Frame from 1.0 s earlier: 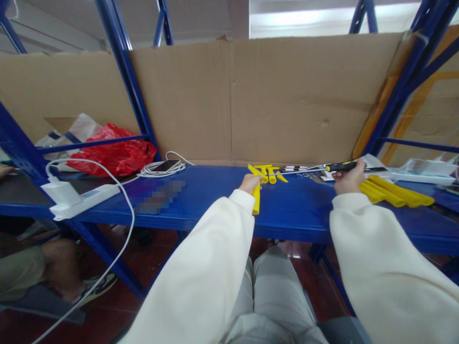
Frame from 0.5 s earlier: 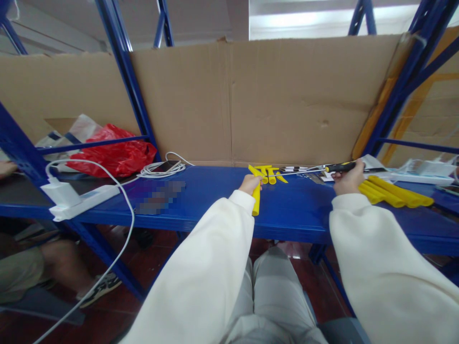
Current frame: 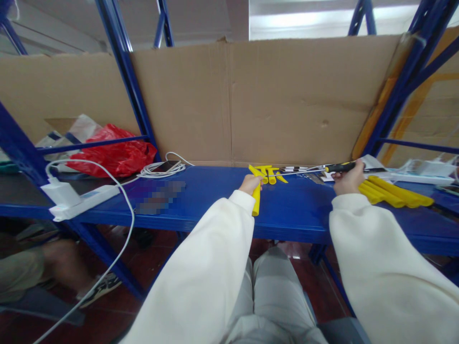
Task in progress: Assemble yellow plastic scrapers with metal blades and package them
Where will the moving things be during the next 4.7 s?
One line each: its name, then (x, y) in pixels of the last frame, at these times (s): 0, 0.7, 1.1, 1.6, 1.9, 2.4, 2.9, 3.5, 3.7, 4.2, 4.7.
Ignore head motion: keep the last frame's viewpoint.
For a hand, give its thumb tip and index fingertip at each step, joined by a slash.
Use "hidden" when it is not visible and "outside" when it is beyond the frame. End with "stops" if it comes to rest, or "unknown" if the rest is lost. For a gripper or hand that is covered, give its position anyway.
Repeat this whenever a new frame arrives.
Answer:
yellow plastic scraper: (256, 190) (256, 190) (257, 191) (257, 191) (258, 190) (257, 190) (256, 190) (252, 189) (250, 189) (246, 188) (247, 188)
black and yellow screwdriver: (323, 169) (324, 170) (323, 170) (321, 171) (318, 172) (319, 170) (315, 169) (309, 169) (306, 167) (302, 171) (306, 168)
left hand: (263, 179)/(265, 178) (264, 180)/(265, 178) (265, 180)/(266, 178) (264, 180)/(267, 178) (265, 180)/(268, 178) (261, 180)/(265, 181) (259, 179)/(263, 180) (255, 180)/(258, 181) (253, 181)/(256, 181) stops
right hand: (357, 161)/(353, 164) (357, 162)/(353, 165) (357, 162)/(353, 164) (353, 163)/(351, 166) (349, 166)/(348, 168) (349, 161)/(347, 164) (345, 161)/(345, 163) (337, 153)/(332, 162) (335, 157)/(327, 160) (328, 154)/(324, 160) (335, 158)/(331, 159)

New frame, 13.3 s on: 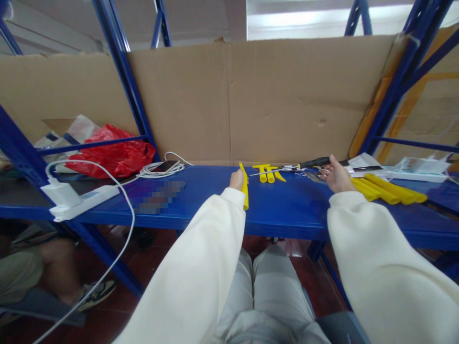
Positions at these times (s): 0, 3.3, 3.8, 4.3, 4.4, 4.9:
yellow plastic scraper: (245, 187) (256, 187) stops
black and yellow screwdriver: (298, 166) (279, 183) stops
left hand: (242, 171)/(248, 173) (264, 182)/(268, 177) (264, 183)/(269, 176) (263, 183)/(270, 177) (262, 183)/(269, 177) (263, 181)/(268, 173)
right hand: (329, 147)/(331, 162) (306, 179)/(299, 177) (299, 179)/(298, 178) (299, 180)/(302, 178) (302, 180)/(303, 179) (273, 169)/(276, 170)

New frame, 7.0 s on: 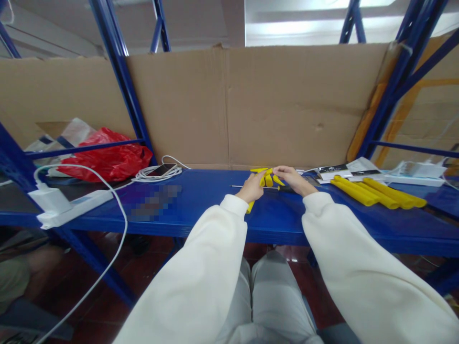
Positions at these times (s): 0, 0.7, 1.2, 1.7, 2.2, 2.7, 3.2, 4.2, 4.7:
left hand: (259, 187)/(266, 171) (266, 181)/(265, 167) (268, 184)/(268, 171) stops
right hand: (269, 170)/(271, 173) (309, 183)/(304, 179) (311, 185)/(304, 184) unknown

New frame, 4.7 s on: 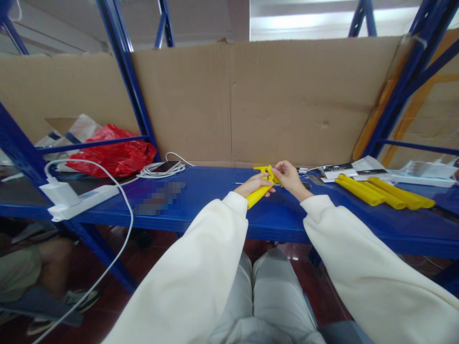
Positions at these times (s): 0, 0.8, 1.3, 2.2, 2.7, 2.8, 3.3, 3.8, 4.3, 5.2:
yellow plastic scraper: (262, 190) (262, 190) (262, 189) (248, 185) (248, 186) (248, 186) (249, 186) (253, 185) stops
black and yellow screwdriver: (281, 185) (281, 185) (281, 185) (281, 185) (280, 175) (283, 172) (315, 170) (322, 167) stops
left hand: (271, 184)/(272, 172) (276, 182)/(276, 170) (273, 182)/(274, 168) (251, 176)/(249, 170) (250, 177)/(249, 170) (251, 177)/(249, 170) (252, 177)/(250, 170) (259, 177)/(256, 166) (264, 181)/(264, 170) (262, 180)/(262, 170)
right hand: (266, 167)/(276, 169) (274, 168)/(276, 175) (272, 165)/(278, 174) (291, 190)/(293, 187) (289, 172)/(297, 174) (292, 163)/(302, 169) (340, 157)/(340, 164) (353, 158)/(348, 163) (353, 160)/(350, 163) (355, 161)/(352, 164)

